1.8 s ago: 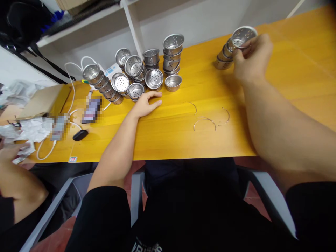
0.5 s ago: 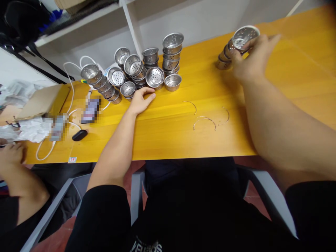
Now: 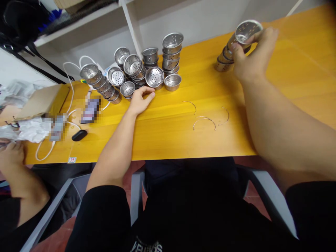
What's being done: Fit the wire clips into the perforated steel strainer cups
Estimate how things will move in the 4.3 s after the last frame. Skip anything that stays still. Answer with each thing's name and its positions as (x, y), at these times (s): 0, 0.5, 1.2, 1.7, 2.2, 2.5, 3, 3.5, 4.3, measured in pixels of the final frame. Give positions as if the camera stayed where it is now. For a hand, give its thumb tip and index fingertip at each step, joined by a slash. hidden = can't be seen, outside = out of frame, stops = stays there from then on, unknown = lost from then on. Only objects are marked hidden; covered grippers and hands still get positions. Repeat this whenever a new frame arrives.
perforated steel strainer cup: (248, 32) (173, 85) (163, 92) (163, 93) (163, 93) (163, 93) (167, 95) stops
curved wire clip: (193, 104) (193, 104) (193, 103) (190, 108) (181, 98) (180, 84) (172, 88) (173, 87) (170, 95)
left hand: (154, 94)/(154, 91) (173, 103)/(166, 82) (171, 102)/(161, 83) (171, 102)/(162, 86) (170, 102)/(163, 85) (168, 102)/(163, 86) (172, 107)/(168, 88) (178, 106)/(168, 88) (176, 107)/(170, 91)
right hand: (235, 44)/(240, 38) (169, 97)/(168, 89) (196, 106)/(197, 105) (197, 112)/(196, 106) (188, 102)/(182, 98) (176, 87)/(179, 89) (168, 91)/(170, 91) (165, 91)/(170, 90) (167, 100)/(174, 96)

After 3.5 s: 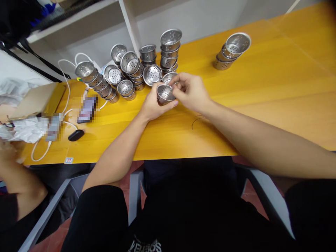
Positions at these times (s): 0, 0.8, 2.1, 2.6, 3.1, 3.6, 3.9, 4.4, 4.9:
perforated steel strainer cup: (166, 94) (164, 96) (149, 87) (125, 76) (121, 80) (122, 83) (124, 84) stops
curved wire clip: (171, 86) (167, 94) hidden hidden hidden hidden hidden hidden hidden
left hand: (177, 105)/(166, 87) (174, 107)/(168, 90) (160, 98)/(146, 76) (134, 78)/(113, 68) (130, 86)/(113, 73) (128, 92)/(112, 76) (129, 92)/(117, 77) (132, 89)/(113, 71) (159, 93)/(158, 91)
right hand: (163, 90)/(167, 88) (165, 99)/(172, 95) (169, 95)/(169, 87) (170, 95)/(169, 89) (171, 95)/(170, 91) (171, 97)/(170, 93) (171, 97)/(170, 94) (177, 87)/(177, 85) (226, 57)/(232, 50)

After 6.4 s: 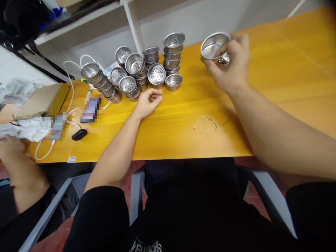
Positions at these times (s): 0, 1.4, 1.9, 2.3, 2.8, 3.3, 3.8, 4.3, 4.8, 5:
perforated steel strainer cup: (215, 46) (166, 93) (165, 92) (161, 91) (160, 93) (159, 91) (158, 93) (167, 94) (170, 95) (170, 95)
curved wire clip: (205, 118) hidden (192, 102) (184, 96) (189, 88) (187, 86) (180, 82) (175, 86) stops
left hand: (161, 99)/(161, 94) (169, 106)/(163, 86) (168, 105)/(161, 85) (166, 102)/(158, 82) (168, 103)/(158, 83) (167, 102)/(157, 81) (168, 103)/(157, 82) (173, 105)/(165, 84) (176, 109)/(167, 85) (178, 110)/(168, 86)

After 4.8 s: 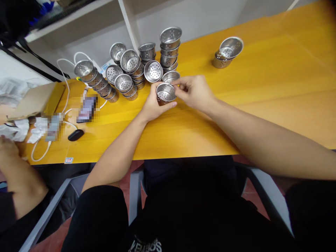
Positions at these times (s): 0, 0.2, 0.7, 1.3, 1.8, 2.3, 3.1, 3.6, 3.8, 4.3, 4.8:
perforated steel strainer cup: (166, 94) (166, 94) (164, 97) (166, 96) (164, 93) (163, 93) (162, 91) (163, 91) (162, 91) (181, 64) (173, 74)
curved wire clip: (172, 86) (172, 86) (168, 95) (167, 94) hidden hidden hidden hidden hidden hidden hidden
left hand: (173, 107)/(164, 83) (175, 108)/(165, 84) (175, 106)/(169, 93) (175, 107)/(168, 90) (175, 103)/(164, 82) (173, 104)/(163, 83) (171, 102)/(162, 79) (172, 103)/(164, 80) (171, 102)/(162, 80) (168, 98)/(162, 85) (172, 104)/(170, 96)
right hand: (166, 91)/(168, 90) (167, 92)/(167, 90) (169, 100)/(171, 95) (164, 98)/(174, 94) (166, 93)/(169, 85) (167, 98)/(163, 86) (168, 101)/(163, 96) (167, 105)/(162, 96) (167, 103)/(165, 94) (183, 72)/(180, 70) (177, 76)/(173, 74)

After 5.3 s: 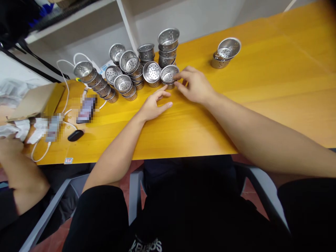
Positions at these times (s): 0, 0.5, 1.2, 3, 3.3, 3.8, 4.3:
perforated steel strainer cup: (229, 48) (229, 48) (218, 54) (165, 94) (164, 94) (164, 94) (161, 91)
curved wire clip: hidden (225, 113) (225, 113) (207, 118) (196, 109) (184, 103) (194, 73)
left hand: (172, 105)/(171, 97) (171, 106)/(170, 97) (170, 105)/(169, 97) (170, 109)/(166, 88) (170, 109)/(167, 89) (170, 109)/(166, 88) (167, 103)/(163, 83)
right hand: (172, 84)/(169, 79) (206, 57)/(205, 46) (207, 65)/(227, 47) (210, 114)/(207, 115) (204, 110)/(207, 112) (190, 108)/(192, 106) (195, 76)/(193, 77)

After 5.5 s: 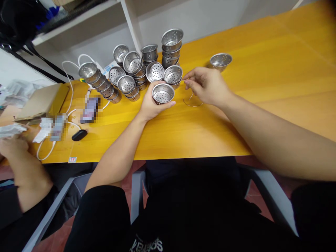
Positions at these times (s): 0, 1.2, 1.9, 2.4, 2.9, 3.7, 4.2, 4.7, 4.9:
perforated steel strainer cup: (163, 94) (166, 92) (171, 95) (168, 95) (168, 96) (167, 93) (150, 83) (122, 77) (120, 79)
curved wire clip: (185, 82) (179, 83) (176, 87) (172, 93) (172, 94) hidden hidden hidden hidden
left hand: (172, 106)/(163, 83) (171, 103)/(163, 81) (179, 111)/(171, 85) (174, 108)/(171, 88) (174, 107)/(171, 88) (172, 106)/(167, 84) (158, 95)/(145, 73) (130, 79)/(110, 70) (129, 79)/(110, 72)
right hand: (181, 81)/(180, 82) (176, 87)/(181, 85) (168, 90)/(176, 90) (175, 100)/(179, 94) (172, 102)/(178, 96) (170, 103)/(169, 98) (172, 97)/(171, 81) (175, 94)/(175, 87) (174, 95)/(174, 89)

